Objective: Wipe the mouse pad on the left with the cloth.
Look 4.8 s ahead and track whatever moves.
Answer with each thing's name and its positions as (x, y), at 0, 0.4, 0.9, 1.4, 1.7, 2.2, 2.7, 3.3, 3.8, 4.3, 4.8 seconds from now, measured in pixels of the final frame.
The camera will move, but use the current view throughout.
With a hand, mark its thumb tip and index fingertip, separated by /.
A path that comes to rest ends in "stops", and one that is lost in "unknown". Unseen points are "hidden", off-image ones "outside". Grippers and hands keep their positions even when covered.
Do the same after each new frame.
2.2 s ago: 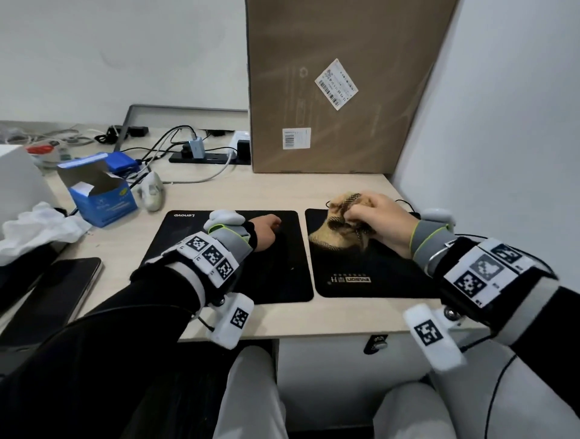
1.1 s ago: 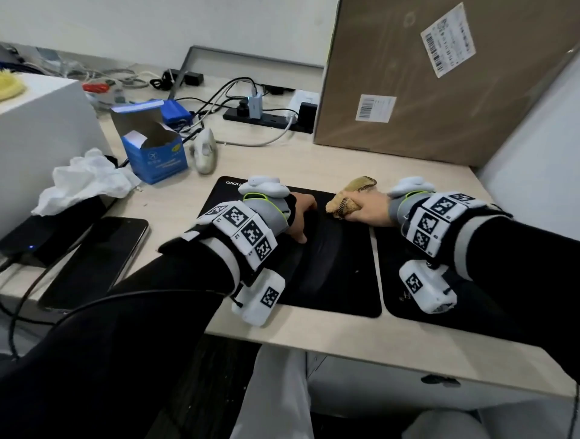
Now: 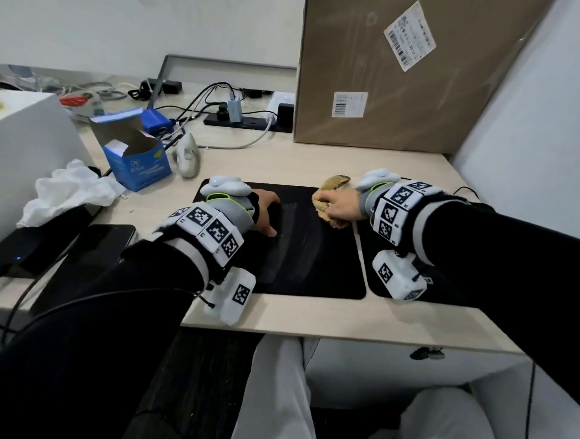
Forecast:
tan woven cloth: (330, 199) (295, 233) (311, 183) (278, 247) (263, 251) (290, 179) (235, 251) (267, 189) (235, 214) (233, 191) (228, 212)
left hand: (276, 231)/(275, 199) (267, 224)/(272, 197) (260, 223)/(268, 196) (258, 224)/(261, 195) (221, 214)/(225, 197) (207, 215)/(212, 192) (206, 217)/(211, 189) (192, 221)/(196, 188) stops
right hand: (333, 211)/(319, 214) (299, 270)/(280, 240) (318, 200)/(298, 182) (294, 280)/(262, 254) (293, 275)/(251, 259) (295, 194)/(279, 178) (260, 282)/(218, 268) (276, 206)/(256, 190) (250, 242)/(224, 224) (242, 209)/(232, 198) (245, 239)/(220, 223)

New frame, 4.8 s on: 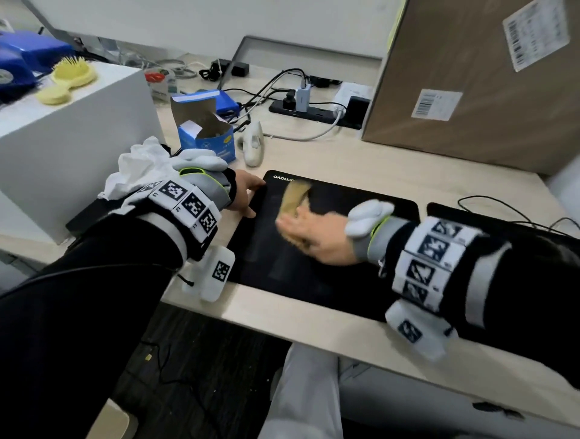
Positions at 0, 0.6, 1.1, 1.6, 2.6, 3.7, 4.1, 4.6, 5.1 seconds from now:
tan woven cloth: (293, 210) (306, 200) (279, 179) (254, 235) (253, 240) (265, 247) (253, 197) (373, 202) (277, 214)
left hand: (253, 214)/(261, 181) (246, 212)/(260, 178) (248, 214)/(255, 169) (218, 193)/(248, 174) (226, 198)/(253, 183) (244, 207)/(262, 195) (258, 169)/(266, 175) (267, 187)/(272, 190) (261, 183)/(277, 190)
right hand: (307, 242)/(282, 220) (319, 229)/(293, 202) (283, 205)/(269, 187) (284, 262)/(242, 245) (278, 275)/(235, 254) (262, 295)/(241, 260) (249, 228)/(243, 206) (355, 228)/(355, 200) (281, 246)/(271, 223)

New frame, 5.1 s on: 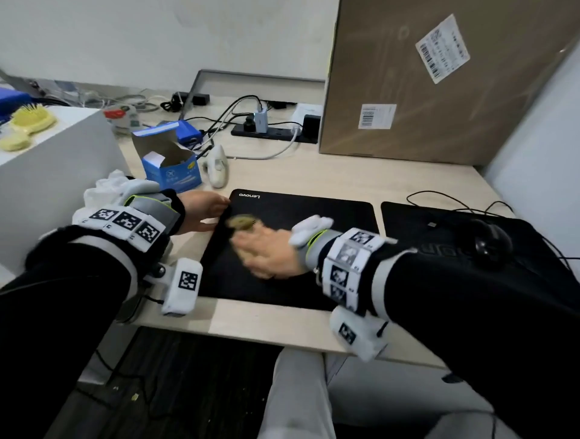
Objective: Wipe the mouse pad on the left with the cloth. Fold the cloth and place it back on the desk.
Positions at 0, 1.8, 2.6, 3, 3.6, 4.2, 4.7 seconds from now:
tan woven cloth: (242, 228) (356, 216) (332, 199) (315, 182) (316, 206) (303, 179) (323, 111)
left hand: (225, 202)/(241, 207) (226, 227)/(232, 228) (316, 189)/(324, 175) (307, 130)/(306, 133) (309, 174)/(312, 180) (300, 129)/(279, 120) (311, 114)/(297, 105)
right hand: (248, 257)/(238, 237) (342, 238)/(340, 215) (353, 175)/(331, 138) (340, 181)/(329, 158) (331, 160)/(310, 157) (352, 153)/(349, 157) (368, 105)/(361, 110)

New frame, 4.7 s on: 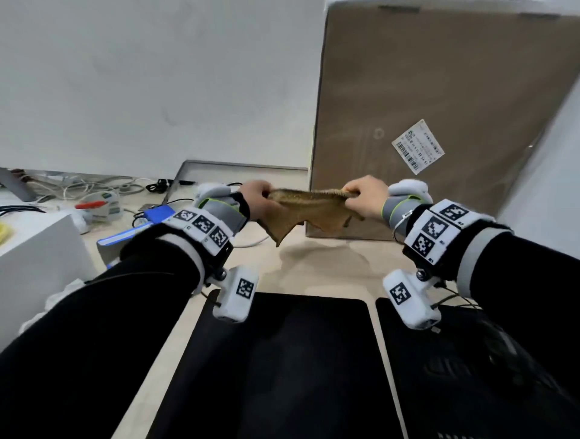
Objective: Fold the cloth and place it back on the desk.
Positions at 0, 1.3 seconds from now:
tan woven cloth: (306, 210) (312, 262)
left hand: (293, 214)/(278, 206) (280, 268)/(284, 249)
right hand: (352, 203)/(345, 207) (332, 270)/(331, 252)

